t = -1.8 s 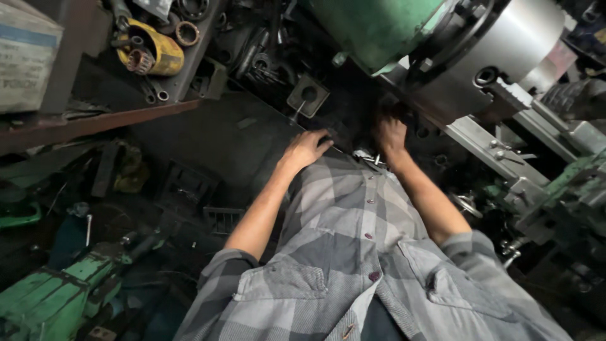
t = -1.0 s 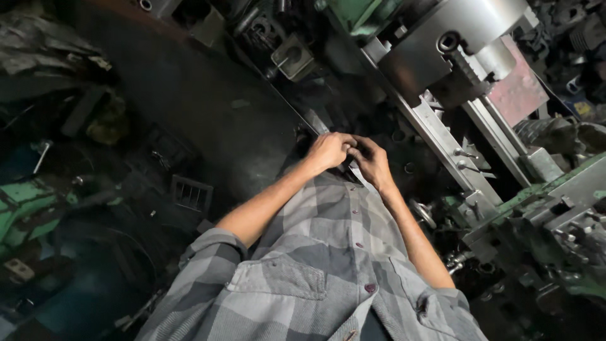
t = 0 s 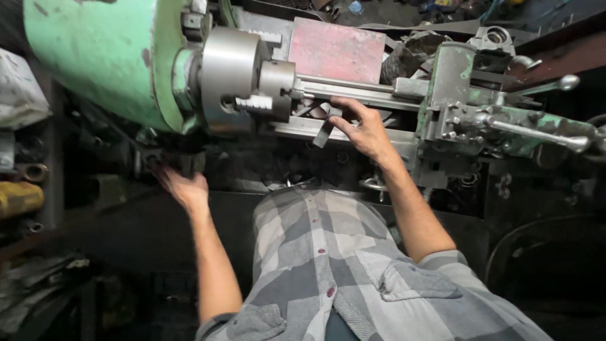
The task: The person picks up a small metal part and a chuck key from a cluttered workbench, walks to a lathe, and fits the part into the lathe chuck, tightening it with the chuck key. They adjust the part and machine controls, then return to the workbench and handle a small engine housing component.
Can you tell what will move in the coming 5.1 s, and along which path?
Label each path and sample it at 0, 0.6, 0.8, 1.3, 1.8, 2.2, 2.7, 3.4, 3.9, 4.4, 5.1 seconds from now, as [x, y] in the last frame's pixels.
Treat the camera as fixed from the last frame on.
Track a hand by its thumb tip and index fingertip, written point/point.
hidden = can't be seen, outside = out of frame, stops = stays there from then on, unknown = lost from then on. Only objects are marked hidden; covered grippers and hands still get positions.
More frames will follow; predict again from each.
dark emery cloth strip: [326, 129] [319, 117] stops
left hand: [194, 170]/[160, 154] [199, 157]/[164, 151] [201, 157]/[165, 152] [200, 156]/[168, 154] [201, 155]/[167, 149] stops
right hand: [332, 121]/[334, 101] [315, 103]/[315, 92] stops

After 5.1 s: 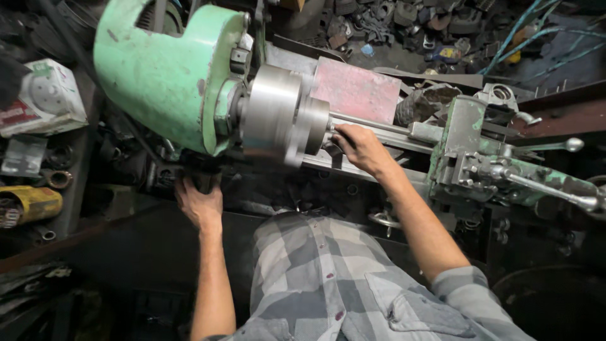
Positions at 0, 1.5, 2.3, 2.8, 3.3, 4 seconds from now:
dark emery cloth strip: [337, 152] [339, 154] [342, 154] [338, 151] [329, 196] hidden
left hand: [219, 175]/[186, 173] [218, 176]/[182, 173] [219, 177]/[184, 174] [217, 173]/[182, 172] [219, 202]/[195, 196] [233, 200]/[231, 190]
right hand: [337, 139]/[336, 127] [339, 139]/[338, 129] [341, 136]/[339, 127] [337, 136]/[337, 126] [333, 184]/[332, 177] [280, 196]/[274, 196]

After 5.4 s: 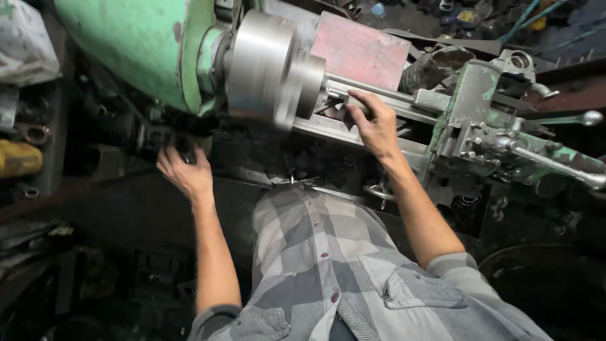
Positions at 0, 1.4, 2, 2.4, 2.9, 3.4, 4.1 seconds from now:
dark emery cloth strip: [351, 114] [335, 107] [332, 105] [335, 105] [336, 106] [346, 110] [331, 105]
left hand: [194, 145]/[174, 138] [193, 140]/[179, 135] [194, 139]/[173, 137] [192, 140]/[173, 137] [191, 143]/[163, 142] [188, 144]/[162, 143] [189, 144]/[170, 141]
right hand: [351, 109]/[351, 95] [336, 105]/[335, 96] [335, 104]/[333, 93] [335, 105]/[333, 93] [337, 105]/[340, 98] [346, 106]/[346, 95] [334, 107]/[332, 93]

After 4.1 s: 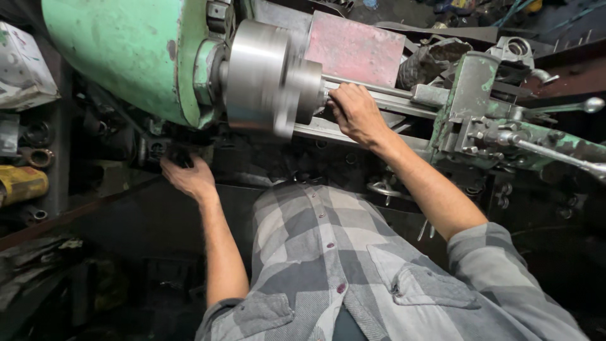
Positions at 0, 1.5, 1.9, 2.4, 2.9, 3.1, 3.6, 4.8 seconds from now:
dark emery cloth strip: [330, 107] [332, 109] [309, 165] hidden hidden hidden hidden hidden
steel L-shaped chuck key: hidden hidden hidden hidden hidden hidden [322, 162] [289, 83]
round steel lathe chuck: [262, 79] [262, 79] [262, 79] [262, 79] [262, 79] [262, 79] [262, 79] [261, 60]
left hand: [191, 153]/[172, 152] [201, 152]/[165, 152] [210, 145]/[164, 145] [135, 145]/[132, 136] [142, 146]/[146, 139] [155, 161]/[143, 146] [214, 152]/[219, 145] [245, 73]/[234, 53]
right hand: [334, 108]/[331, 95] [334, 103]/[336, 96] [310, 155]/[315, 152] [294, 175]/[285, 172] [299, 185]/[288, 178] [300, 188]/[286, 179] [318, 165]/[323, 160] [293, 97]/[301, 87]

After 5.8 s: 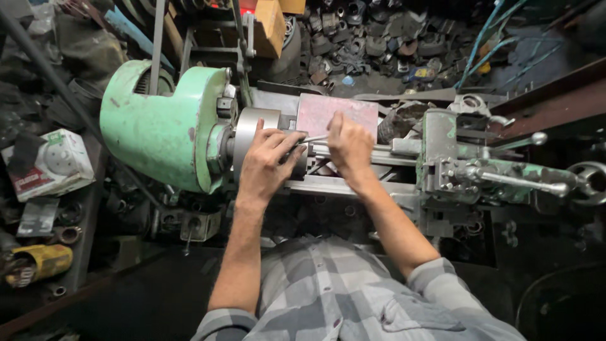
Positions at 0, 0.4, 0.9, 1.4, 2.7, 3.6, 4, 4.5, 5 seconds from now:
small metal valve pin: hidden [315, 156] [367, 161] [392, 172] outside outside outside outside outside
steel L-shaped chuck key: [316, 138] [301, 104] [292, 222] [248, 235] hidden hidden hidden hidden hidden
left hand: [301, 151]/[303, 134] [298, 123]/[288, 130] [273, 235]/[268, 231] [310, 242]/[306, 229] outside outside outside outside outside
right hand: [334, 121]/[331, 127] [320, 153]/[321, 156] [372, 160]/[369, 165] [402, 172]/[389, 172] outside outside outside outside outside

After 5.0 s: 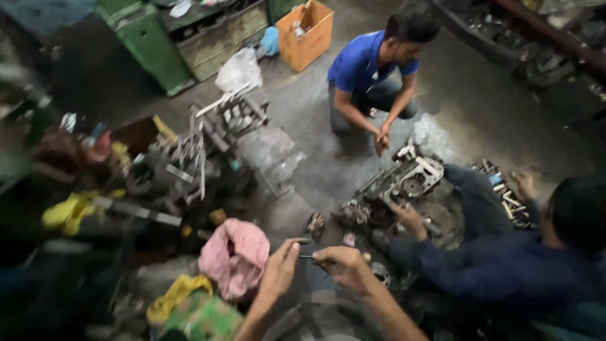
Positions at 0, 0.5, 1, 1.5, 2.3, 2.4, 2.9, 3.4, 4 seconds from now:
small metal valve pin: [307, 256] [315, 103] outside outside outside outside outside outside outside
left hand: [295, 246]/[302, 243] [309, 84]/[318, 88] outside outside outside outside outside outside outside
right hand: [319, 265]/[317, 254] [314, 111]/[317, 110] outside outside outside outside outside outside outside

